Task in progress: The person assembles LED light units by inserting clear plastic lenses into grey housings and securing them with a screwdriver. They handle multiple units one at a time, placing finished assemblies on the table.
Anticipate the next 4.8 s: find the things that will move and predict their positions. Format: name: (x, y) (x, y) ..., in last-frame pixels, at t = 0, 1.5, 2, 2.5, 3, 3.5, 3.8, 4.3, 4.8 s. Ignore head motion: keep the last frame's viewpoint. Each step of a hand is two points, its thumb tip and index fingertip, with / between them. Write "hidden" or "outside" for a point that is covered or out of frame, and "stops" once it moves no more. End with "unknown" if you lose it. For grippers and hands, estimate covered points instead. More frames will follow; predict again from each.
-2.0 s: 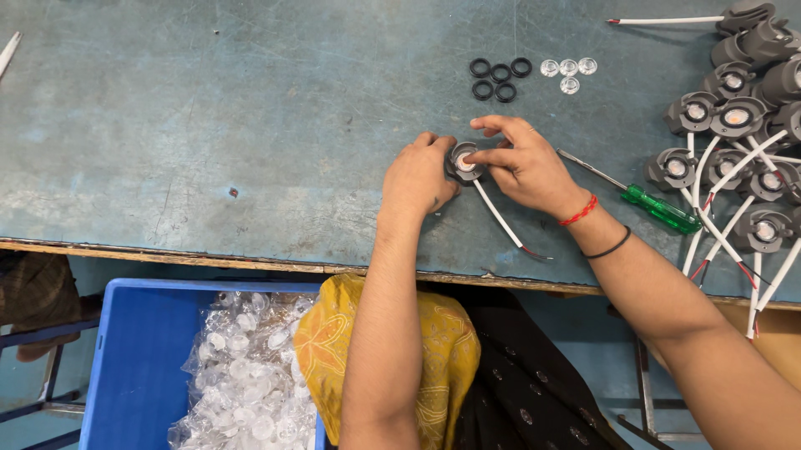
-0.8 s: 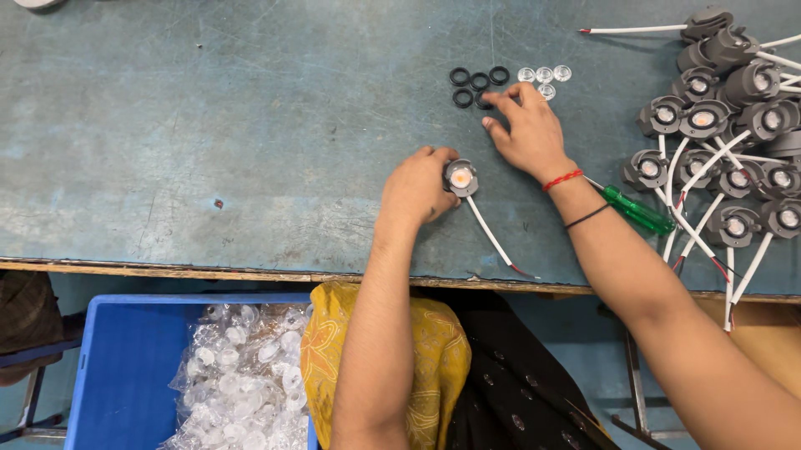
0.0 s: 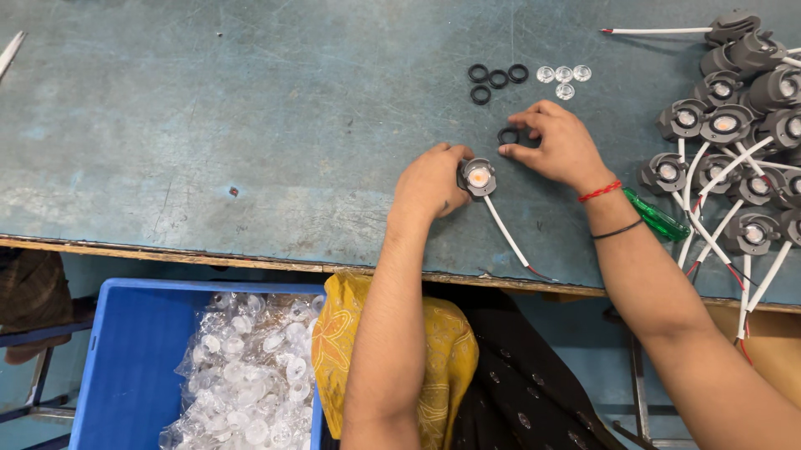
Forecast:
black plastic ring: (508, 138) (479, 174) stops
right hand: (502, 152)/(508, 124) (486, 190)/(481, 157) (485, 188)/(477, 167) (487, 191)/(479, 166) (488, 192)/(486, 172) (492, 192)/(487, 177) (487, 190)/(479, 167) (486, 190)/(478, 164) (482, 190)/(486, 169)

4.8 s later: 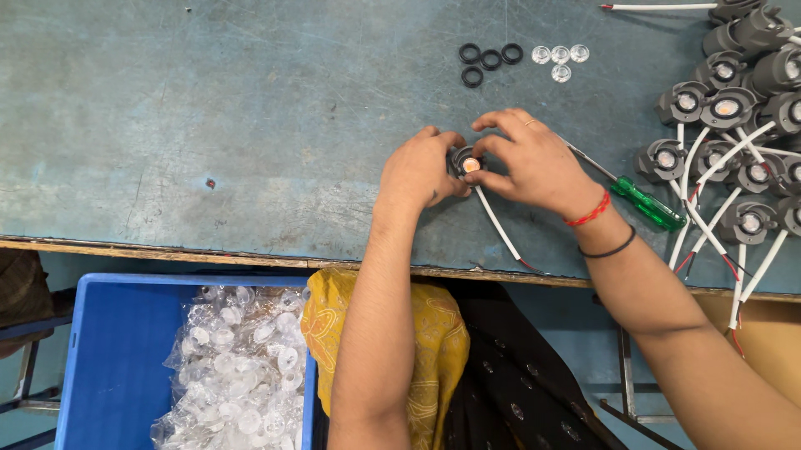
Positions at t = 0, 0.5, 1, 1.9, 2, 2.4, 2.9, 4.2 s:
grey LED housing with white cable: (467, 164) (501, 178) (509, 171) stops
black plastic ring: (471, 164) (503, 177) (506, 174) stops
left hand: (464, 198)/(460, 147) (481, 204)/(494, 158) (494, 197)/(505, 152) stops
right hand: (474, 178)/(478, 156) (528, 182)/(522, 169) (519, 187)/(514, 167) (515, 187)/(513, 171) (519, 187)/(512, 177) (511, 183)/(510, 168) (519, 184)/(515, 176) (524, 185)/(503, 166)

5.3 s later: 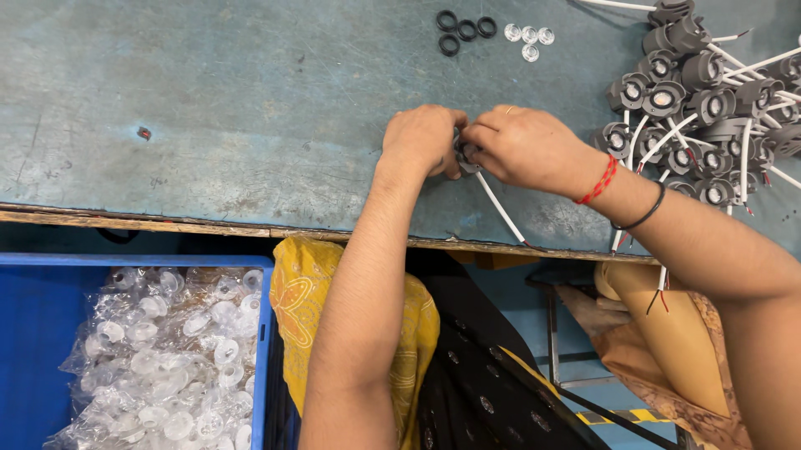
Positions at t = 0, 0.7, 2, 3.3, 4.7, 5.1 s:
grey LED housing with white cable: (468, 153) (468, 154) (464, 149) (467, 149) (456, 146) (433, 74)
black plastic ring: (471, 151) (470, 151) (467, 149) hidden (460, 146) (435, 73)
green-handled screwdriver: (589, 177) (589, 177) (589, 177) (589, 177) (589, 177) (590, 160)
left hand: (451, 181)/(461, 131) (451, 180)/(461, 132) (461, 187)/(460, 134) (461, 185)/(466, 131) (452, 180)/(454, 134) (448, 108)/(441, 46)
right hand: (475, 161)/(472, 143) (477, 169)/(476, 140) (476, 160)/(483, 144) (479, 162)/(480, 149) (468, 154)/(464, 141) (574, 163)/(588, 139)

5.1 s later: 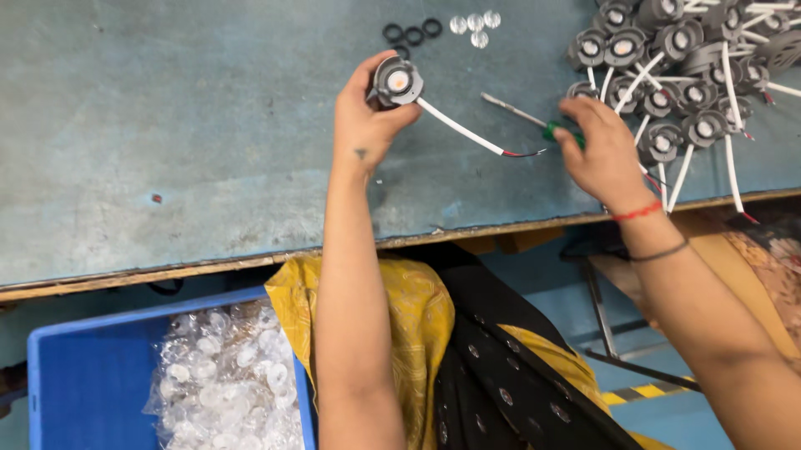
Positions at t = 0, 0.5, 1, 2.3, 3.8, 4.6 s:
grey LED housing with white cable: (397, 82) (367, 85) (354, 92) (350, 72) (376, 105) (350, 110)
black plastic ring: (398, 81) (369, 86) (355, 89) (358, 73) (382, 105) (354, 110)
green-handled screwdriver: (547, 127) (505, 127) (455, 158) (424, 137) (428, 145) (428, 152)
left hand: (418, 110)/(399, 55) (381, 114)/(352, 24) (312, 63)/(351, 57) (320, 45)/(353, 44) (361, 74)/(392, 76) (312, 78)/(354, 76)
right hand: (558, 131)/(564, 104) (507, 149)/(492, 135) (449, 168)/(436, 171) (409, 157)/(403, 140) (418, 152)/(408, 148) (420, 166)/(412, 151)

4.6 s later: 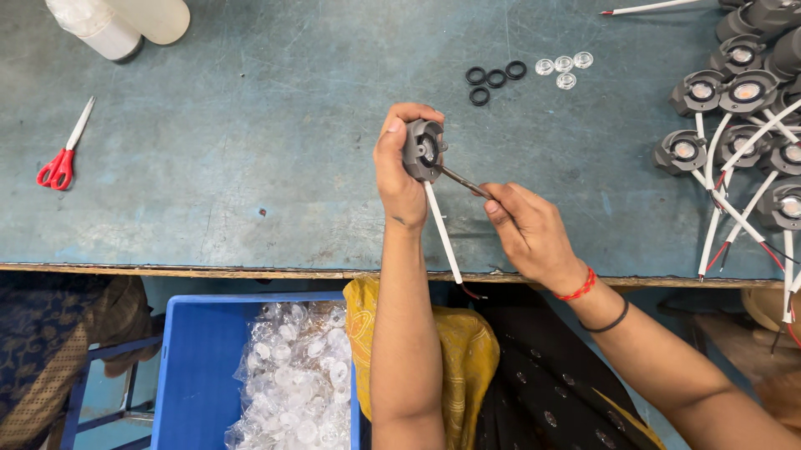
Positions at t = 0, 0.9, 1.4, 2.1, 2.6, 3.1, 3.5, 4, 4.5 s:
grey LED housing with white cable: (424, 150) (442, 159) (464, 162) (424, 155) (429, 153) (430, 156) (445, 150) stops
black plastic ring: (428, 150) hidden hidden (428, 154) (433, 153) (432, 156) (447, 151) (451, 152) (454, 148)
green-handled screwdriver: (491, 198) (477, 205) (482, 202) (488, 197) (498, 196) (569, 161) (576, 163) stops
left hand: (393, 122)/(431, 120) (428, 143)/(448, 130) (453, 134)/(468, 131) (388, 129)/(429, 127) (399, 125)/(442, 122) (396, 120)/(442, 128) (414, 113)/(449, 129) (422, 118)/(455, 135) (423, 120)/(446, 129)
right hand: (489, 204)/(482, 188) (471, 209)/(458, 201) (478, 202)/(461, 194) (489, 200)/(480, 192) (497, 199)/(485, 191) (547, 163)/(548, 139) (457, 166)/(447, 134) (461, 171)/(463, 139) (454, 164)/(452, 141)

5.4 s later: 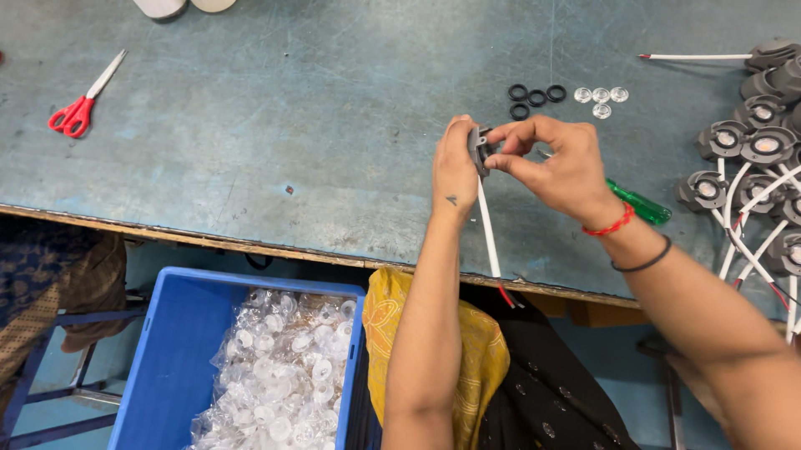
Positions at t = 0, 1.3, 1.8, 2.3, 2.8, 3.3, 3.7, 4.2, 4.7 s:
grey LED housing with white cable: (481, 150) (471, 155) (443, 140) (446, 150) (448, 152) (446, 157) (448, 158) (480, 154) (488, 168)
black plastic ring: (487, 151) (478, 157) (446, 140) (448, 150) (453, 153) (452, 158) (452, 159) (485, 156) hidden
green-handled screwdriver: (603, 185) (603, 185) (591, 191) (524, 208) (511, 213) (502, 217) (504, 217) (499, 209) (496, 217)
left hand: (464, 119)/(479, 132) (452, 124)/(475, 141) (403, 114)/(448, 122) (406, 109)/(461, 129) (403, 109)/(464, 133) (406, 112)/(458, 139) (413, 114)/(461, 139) (458, 100)/(494, 128) (473, 123)/(494, 154)
right hand: (494, 159)/(511, 152) (489, 164)/(500, 155) (594, 213)/(608, 196) (521, 228)/(514, 207) (506, 219)/(499, 208) (495, 224)/(489, 214) (496, 224)/(494, 216) (495, 212)/(486, 218) (495, 222)/(482, 230)

